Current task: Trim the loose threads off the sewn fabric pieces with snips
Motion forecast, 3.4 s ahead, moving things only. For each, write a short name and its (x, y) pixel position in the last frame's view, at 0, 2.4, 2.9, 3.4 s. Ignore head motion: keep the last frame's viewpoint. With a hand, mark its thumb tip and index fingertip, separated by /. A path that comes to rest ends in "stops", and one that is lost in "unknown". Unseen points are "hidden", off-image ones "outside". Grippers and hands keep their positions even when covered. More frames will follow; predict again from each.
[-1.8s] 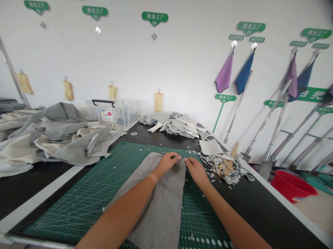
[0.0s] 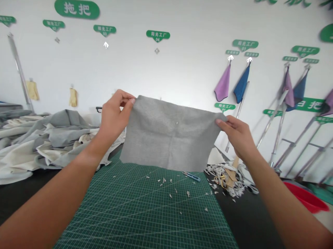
gray fabric piece: (169, 135) (92, 142) (98, 144) (98, 144)
left hand: (135, 102)/(135, 101) (103, 152)/(103, 152) (120, 153)/(121, 149) (128, 155)/(131, 151)
right hand: (220, 121)/(221, 127) (193, 152)/(191, 153) (193, 146)/(192, 146) (179, 136)/(184, 132)

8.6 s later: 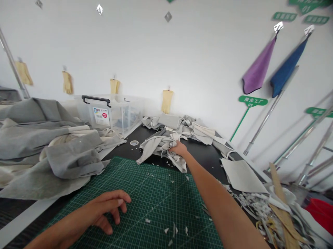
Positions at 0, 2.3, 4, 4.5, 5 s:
bunch of pale gray fabric pieces: (162, 148) outside (58, 239) hidden outside
right hand: (169, 150)/(174, 144) outside/(121, 218) outside/(94, 235) outside/(135, 233) outside

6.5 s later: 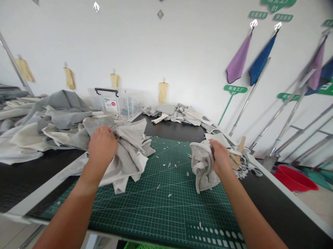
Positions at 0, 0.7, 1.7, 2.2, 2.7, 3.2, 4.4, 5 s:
blue thread snips: (199, 160) (199, 160) (199, 160) (197, 159) (195, 158) (193, 157) (192, 153) (187, 157)
light gray fabric piece: (203, 165) (200, 149) (263, 128) (214, 183) (186, 173) (187, 171) (189, 173) (185, 175)
left hand: (114, 134)/(113, 131) (193, 165)/(182, 141) (190, 152)/(191, 155) (148, 191)/(152, 189) (192, 161)/(192, 159) (177, 158)/(176, 158) (179, 160)/(179, 163) (180, 161)/(178, 166)
right hand: (211, 139)/(208, 142) (222, 99)/(215, 99) (319, 39)/(304, 46) (301, 111)/(287, 117) (188, 154)/(187, 157) (195, 155)/(194, 156) (195, 156)/(194, 156) (183, 160)/(183, 162)

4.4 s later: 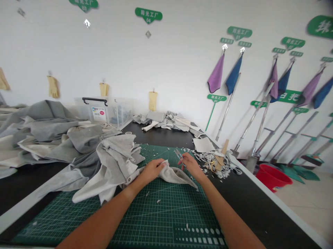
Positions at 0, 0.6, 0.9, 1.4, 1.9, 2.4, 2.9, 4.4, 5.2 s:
blue thread snips: (180, 158) (175, 161) (174, 161) (175, 161) (175, 162) (176, 162) (176, 162) (174, 163) (171, 162)
light gray fabric piece: (176, 176) (173, 178) (172, 177) (173, 177) (172, 177) (173, 177) (171, 176) (171, 176) (169, 175)
right hand: (182, 159)/(181, 160) (170, 164)/(171, 166) (170, 164)/(170, 166) (170, 162)/(171, 166) (169, 163)/(169, 164) (171, 163)/(171, 165) (170, 163)/(171, 166) (170, 164)/(172, 168) (170, 162)/(171, 169)

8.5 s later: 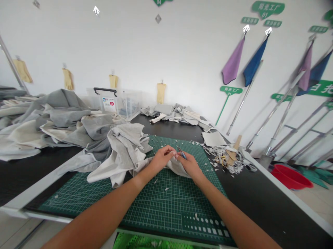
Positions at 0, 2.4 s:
light gray fabric piece: (178, 167) (197, 171)
left hand: (176, 152)/(176, 154) (163, 153)/(170, 154)

